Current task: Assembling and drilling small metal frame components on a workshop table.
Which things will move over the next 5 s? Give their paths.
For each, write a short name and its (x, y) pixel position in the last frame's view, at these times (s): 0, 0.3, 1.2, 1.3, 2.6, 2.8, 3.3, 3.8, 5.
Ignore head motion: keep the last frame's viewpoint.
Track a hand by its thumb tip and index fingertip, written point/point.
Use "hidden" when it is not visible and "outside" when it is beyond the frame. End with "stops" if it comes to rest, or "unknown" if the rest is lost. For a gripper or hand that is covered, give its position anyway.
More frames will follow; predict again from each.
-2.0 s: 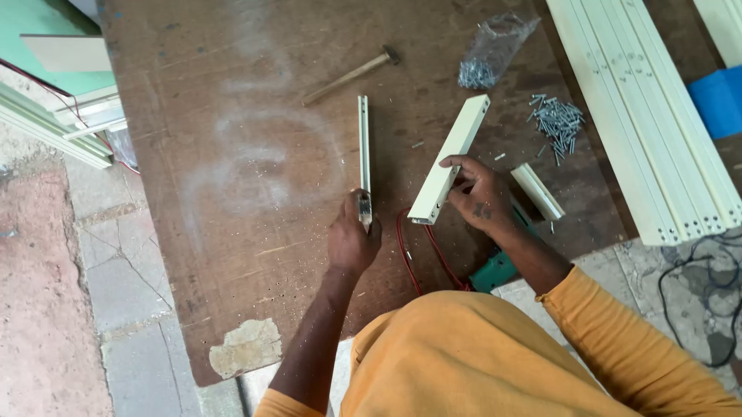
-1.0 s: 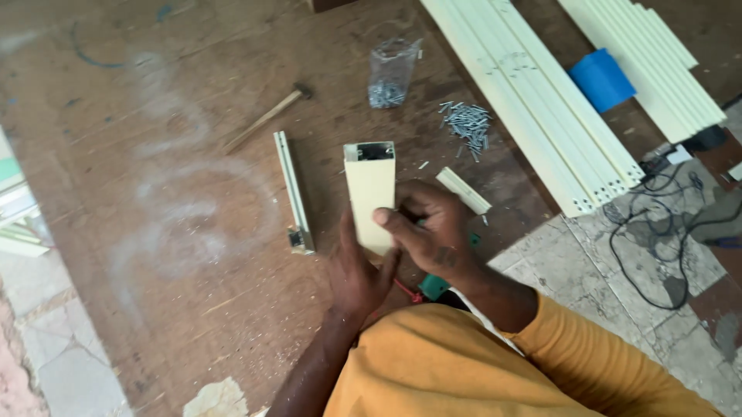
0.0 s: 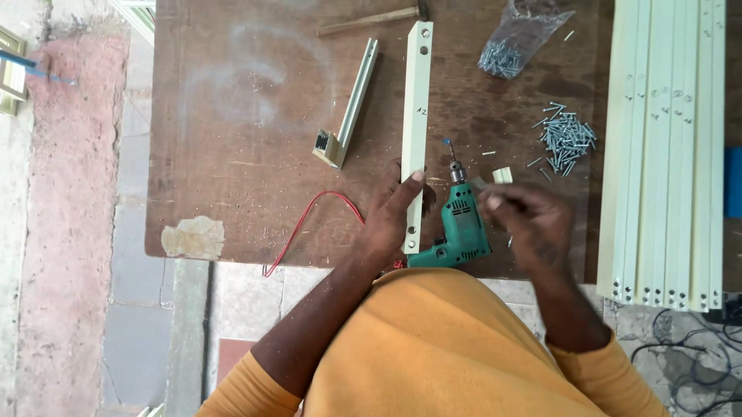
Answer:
wide cream rectangular metal tube: (416, 137) (415, 146) (401, 149) (402, 150) (418, 151) (406, 165) (399, 157) (416, 151) (420, 159)
small silver screw: (479, 188) (427, 238) (407, 259) (407, 259) hidden hidden hidden hidden hidden
small silver screw: hidden hidden (534, 216) (534, 216) (534, 216) (534, 216) (542, 203) (527, 182) (412, 261)
left hand: (418, 177)/(423, 170) (416, 176)/(423, 185) (402, 175)/(412, 189) (402, 176)/(412, 188) (416, 191)/(436, 183) (411, 197)/(421, 196) (387, 191)/(413, 194) (409, 185)/(430, 203) (413, 189)/(431, 204)
right hand: (493, 201)/(494, 187) (444, 248)/(441, 241) (417, 260)/(414, 257) (413, 262)/(410, 259) (428, 238)/(443, 184) (449, 236)/(447, 212) (556, 213)/(553, 203) (531, 188)/(531, 174) (428, 269)/(420, 261)

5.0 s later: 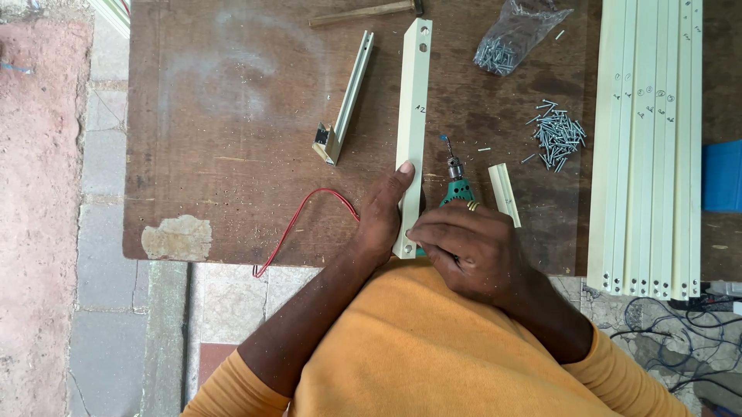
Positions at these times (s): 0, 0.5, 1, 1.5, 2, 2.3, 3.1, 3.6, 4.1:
wide cream rectangular metal tube: (412, 137) (415, 136) (412, 137) (410, 137) (443, 138) (450, 142) (411, 132) (405, 134) (405, 135)
L-shaped cream metal frame piece: (351, 96) (351, 96) (351, 96) (351, 96) (351, 96) (350, 109) (369, 158) stops
left hand: (405, 166)/(420, 183) (409, 167)/(423, 178) (401, 168)/(418, 173) (397, 164)/(421, 182) (371, 165)/(374, 145) (340, 183)/(325, 124) (401, 236)/(409, 197) stops
right hand: (422, 243)/(415, 235) (432, 240)/(415, 235) (410, 242)/(404, 227) (410, 226)/(414, 221) (444, 194)/(441, 159) (445, 204)/(450, 157) (399, 189)/(421, 147) (396, 188)/(415, 150) (397, 188)/(414, 151)

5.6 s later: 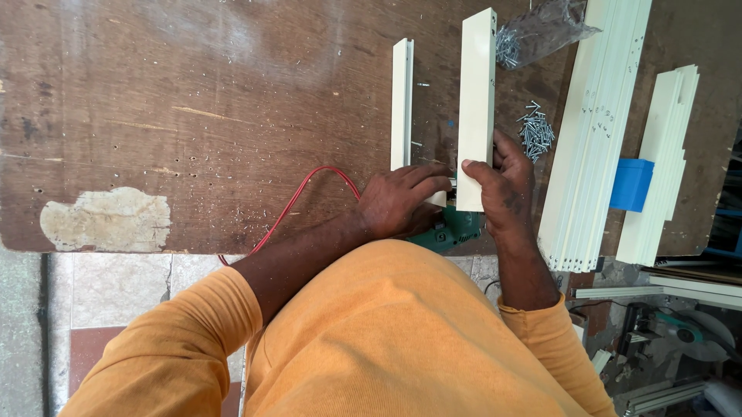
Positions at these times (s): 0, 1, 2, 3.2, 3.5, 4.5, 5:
wide cream rectangular metal tube: (477, 111) (473, 109) (470, 111) (461, 107) (458, 108) (510, 117) (449, 127)
L-shaped cream metal frame piece: (401, 118) (401, 119) (401, 124) (407, 123) (405, 123) (402, 117) (301, 38)
left hand: (438, 219)/(447, 183) (435, 215)/(445, 175) (483, 157)/(463, 137) (469, 157)/(460, 143) (467, 157)/(457, 146) (450, 145)/(456, 159) (378, 133)/(366, 122)
right hand: (469, 165)/(477, 127) (459, 167)/(476, 128) (489, 161)/(488, 127) (482, 152)/(475, 123) (483, 150)/(473, 125) (509, 146)/(498, 141) (455, 148)/(440, 144)

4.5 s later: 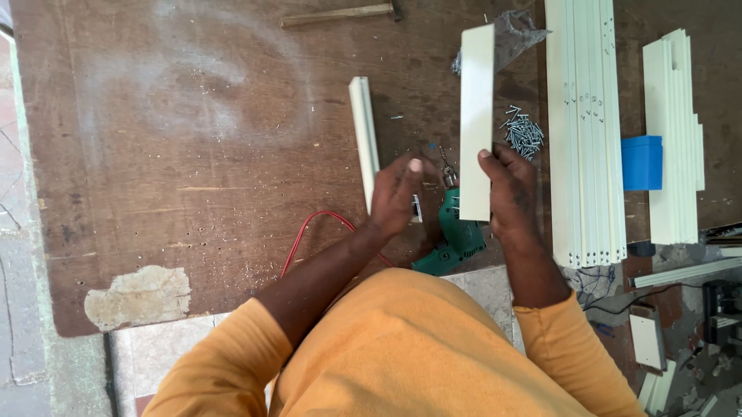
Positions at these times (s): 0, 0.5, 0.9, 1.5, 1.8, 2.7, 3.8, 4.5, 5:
wide cream rectangular metal tube: (477, 124) (431, 142) (417, 145) (396, 143) stops
L-shaped cream metal frame piece: (368, 148) (270, 98) (272, 89) (342, 100) (335, 108) (291, 106) (346, 135) (353, 149) (353, 150)
small silver screw: hidden hidden hidden hidden hidden hidden (431, 174) (373, 223) (366, 226)
left hand: (416, 165)/(433, 175) (359, 164)/(348, 155) (283, 109)/(247, 72) (343, 101)/(362, 90) (336, 120)/(305, 84) (297, 145)/(318, 148) (345, 156)/(362, 176) (356, 174)/(371, 191) (354, 180)/(367, 190)
right hand: (482, 152)/(472, 149) (439, 161)/(425, 159) (425, 160)/(412, 156) (417, 174)/(421, 126) (409, 183)/(401, 156) (461, 155)/(463, 147) (443, 187)/(437, 179) (382, 224)/(380, 218) (373, 227)/(369, 224)

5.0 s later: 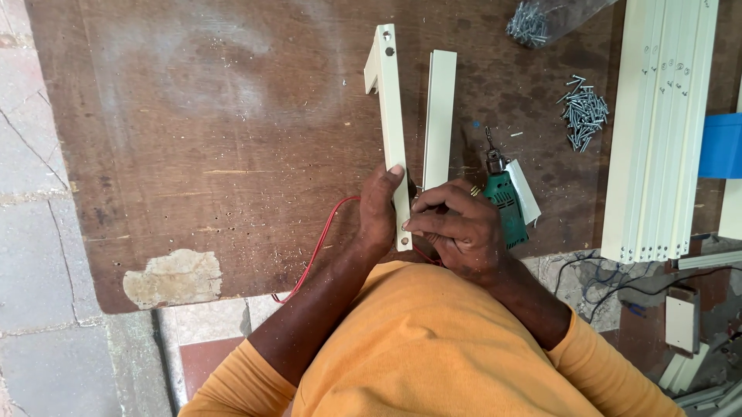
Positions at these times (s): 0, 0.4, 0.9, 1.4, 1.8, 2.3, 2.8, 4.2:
L-shaped cream metal frame piece: (394, 137) (395, 139) (397, 138) (376, 132) (364, 137) (375, 135) (403, 122) (422, 133)
small silver screw: hidden hidden hidden hidden hidden hidden (511, 172) (423, 261)
left hand: (395, 170)/(407, 180) (395, 171)/(409, 178) (398, 169)/(409, 179) (377, 163)/(395, 174) (363, 164)/(380, 183) (372, 158)/(387, 180) (404, 146)/(410, 168) (420, 171)/(432, 184)
right hand: (412, 226)/(408, 224) (412, 227)/(404, 226) (410, 226)/(409, 214) (469, 178)/(471, 171) (567, 153)/(573, 156) (566, 149)/(571, 158) (525, 169)/(530, 160) (426, 268)/(421, 257)

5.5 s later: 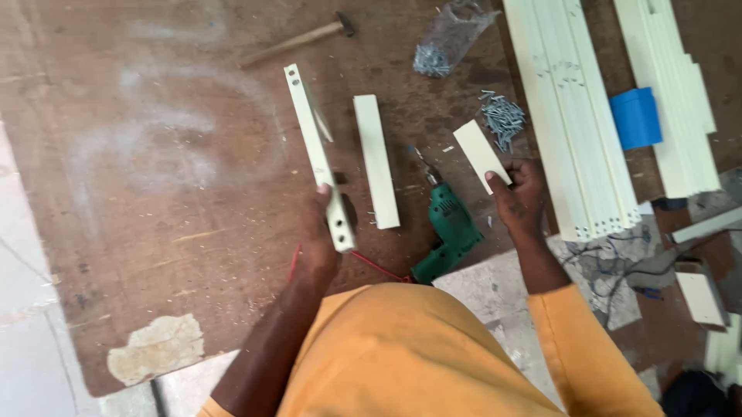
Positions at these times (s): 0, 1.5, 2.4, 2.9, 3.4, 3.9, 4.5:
L-shaped cream metal frame piece: (318, 158) (360, 146) (354, 142) (354, 141) (352, 139) (347, 141) (337, 149)
short cream metal profile: (481, 156) (377, 196) (376, 213) (378, 211) (378, 212) (381, 214) (381, 218)
left hand: (322, 189)/(345, 188) (380, 204)/(371, 160) (395, 220)/(386, 179) (396, 220)/(387, 177) (398, 215)/(387, 178) (402, 216)/(390, 186) (415, 216)/(392, 194)
right hand: (487, 173)/(499, 166) (412, 214)/(417, 179) (403, 204)/(406, 177) (403, 205)/(406, 177) (403, 206)/(406, 180) (398, 212)/(402, 184) (387, 223)/(389, 192)

